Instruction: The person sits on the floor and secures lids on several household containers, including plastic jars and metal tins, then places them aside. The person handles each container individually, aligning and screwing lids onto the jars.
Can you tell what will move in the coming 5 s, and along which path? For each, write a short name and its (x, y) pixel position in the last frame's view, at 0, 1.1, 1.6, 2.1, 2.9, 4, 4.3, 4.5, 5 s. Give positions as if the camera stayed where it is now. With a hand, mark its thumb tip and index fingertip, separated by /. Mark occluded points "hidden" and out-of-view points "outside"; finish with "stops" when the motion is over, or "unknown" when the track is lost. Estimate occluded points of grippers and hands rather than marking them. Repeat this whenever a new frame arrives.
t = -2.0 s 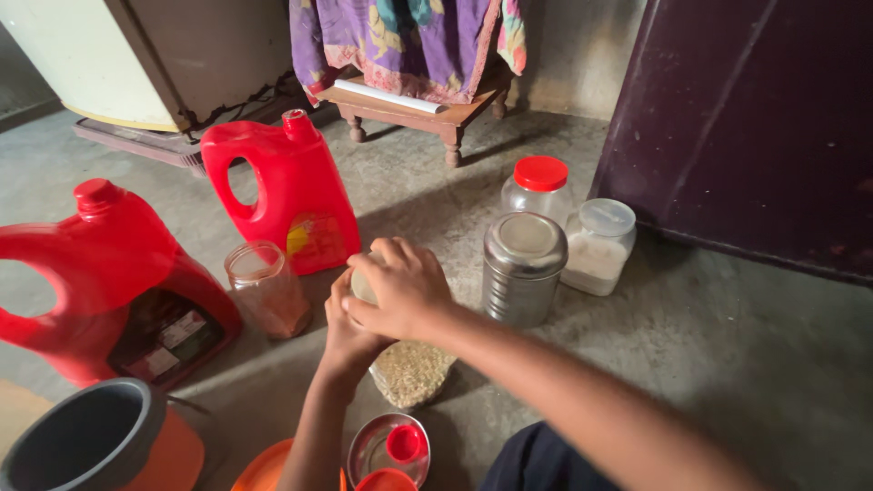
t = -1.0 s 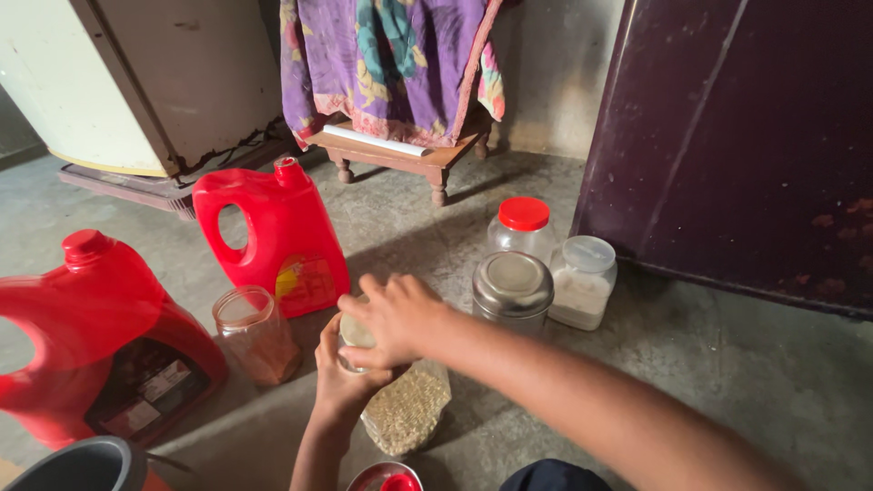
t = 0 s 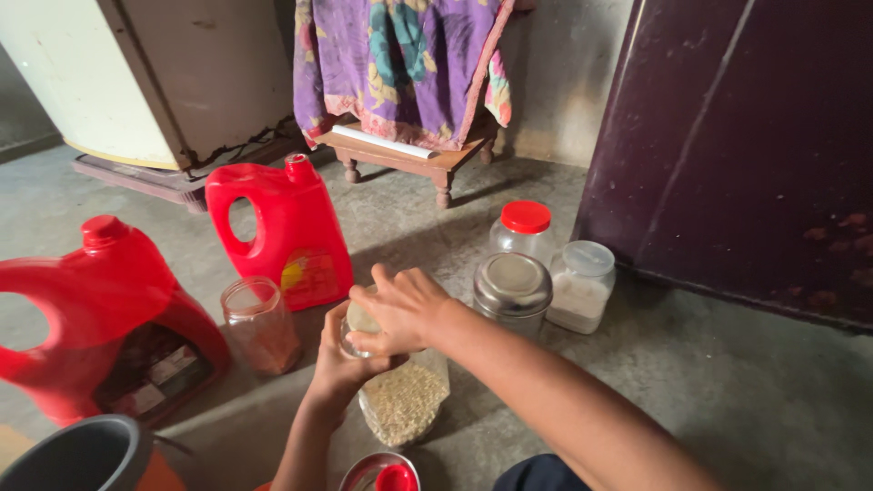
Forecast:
large clear plastic jar of grains: (398, 375) (398, 374) (450, 372) (611, 373) (619, 341) (591, 322) (587, 323) (595, 310) (586, 307)
beige jar lid: (366, 315) (372, 310) (428, 307) (612, 296) (631, 274) (600, 258) (590, 261) (605, 246) (599, 253)
left hand: (396, 357)/(358, 300) (399, 361)/(361, 301) (467, 355)/(419, 302) (667, 355)/(609, 284) (647, 325)/(647, 249) (578, 315)/(610, 260) (592, 346)/(602, 263) (585, 393)/(597, 305) (365, 366)/(316, 331)
right hand: (352, 343)/(360, 294) (351, 351)/(362, 287) (425, 348)/(420, 284) (630, 326)/(623, 275) (645, 286)/(657, 248) (613, 282)/(619, 243) (597, 289)/(610, 249) (605, 277)/(621, 239) (487, 291)/(477, 238)

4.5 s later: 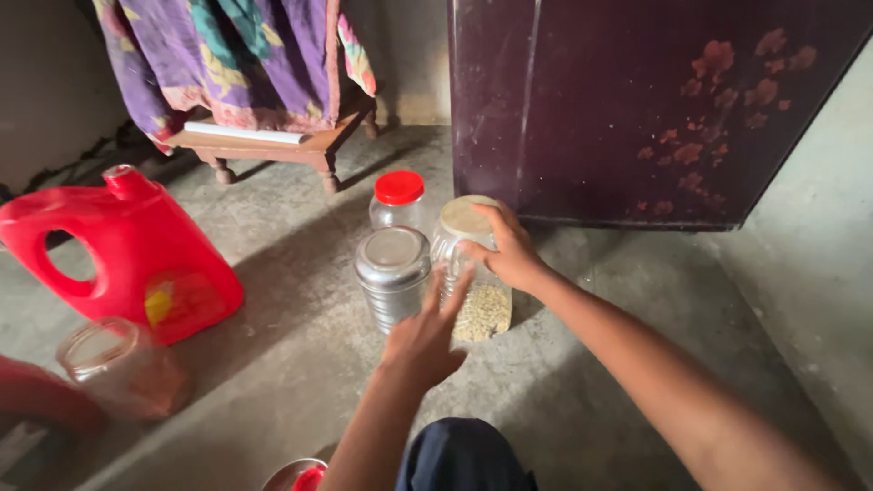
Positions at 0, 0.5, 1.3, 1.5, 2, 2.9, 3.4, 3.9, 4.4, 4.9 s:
beige jar lid: (471, 214) (458, 228) stops
red-orange plastic lid: outside outside outside outside outside outside outside outside outside (209, 476)
left hand: (459, 362)/(457, 275) (223, 392)/(165, 366) outside outside outside outside outside outside outside outside
right hand: (463, 246)/(473, 207) (339, 286)/(320, 233) outside outside outside outside (136, 488)/outside (132, 483)/outside (145, 466)/outside (152, 448)/outside

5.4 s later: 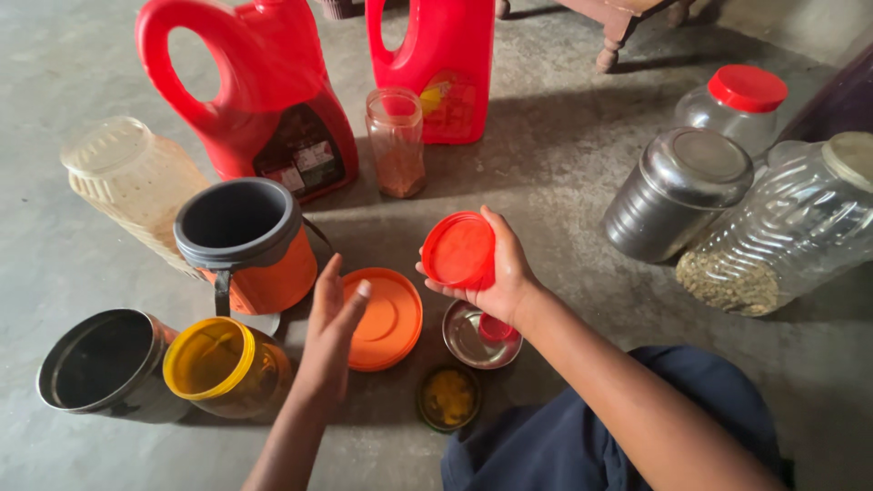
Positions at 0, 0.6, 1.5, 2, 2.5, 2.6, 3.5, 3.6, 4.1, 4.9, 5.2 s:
red-orange plastic lid: (458, 251) (471, 231) (459, 215) (488, 173) (487, 189) (485, 191) (508, 162) (511, 159) (533, 181) (477, 192) (457, 221)
small clear jar of orange powder: (396, 143) (396, 143) (396, 143) (396, 143) (397, 139) (397, 143) (448, 217) (445, 232) (456, 241) (467, 254) (457, 270)
left hand: (362, 287)/(338, 256) (400, 301)/(354, 254) (397, 237)/(329, 184) (409, 154)/(361, 93) (409, 122)/(388, 111) (398, 131)/(391, 115) (429, 196)/(423, 184) (429, 211)/(424, 196) (494, 251)/(445, 224) (512, 253)/(446, 185) (494, 241)/(443, 186)
right hand: (488, 205)/(437, 233) (511, 187)/(458, 207) (481, 172)/(452, 174) (517, 138)/(494, 136) (511, 153)/(496, 155) (496, 146)/(483, 159) (500, 154)/(497, 158) (515, 144)/(506, 151) (531, 178)/(530, 177) (460, 215)/(462, 162) (439, 240)/(439, 192)

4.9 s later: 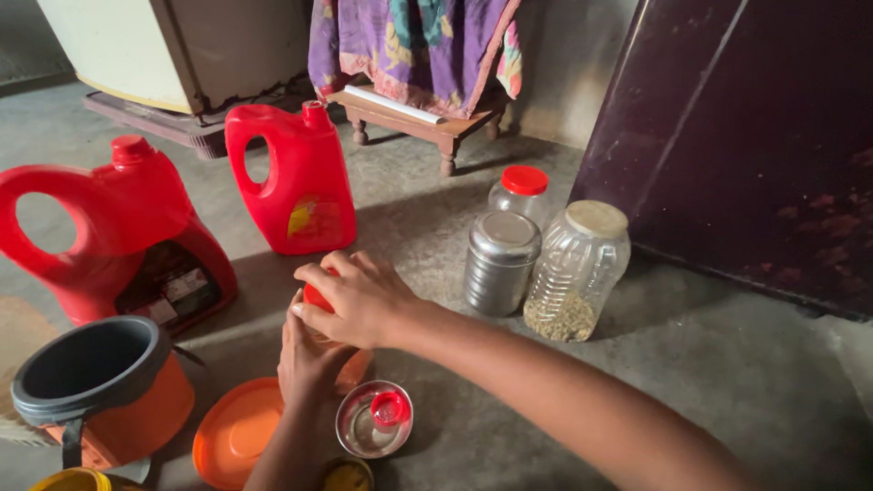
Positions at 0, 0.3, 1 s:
red-orange plastic lid: (321, 293) (316, 321) (311, 317)
small clear jar of orange powder: (341, 349) (333, 366) (332, 371)
left hand: (365, 337)/(300, 292) (349, 331)/(298, 294) (340, 333)/(305, 311)
right hand: (300, 315)/(300, 272) (296, 341)/(293, 300) (288, 343)/(295, 315)

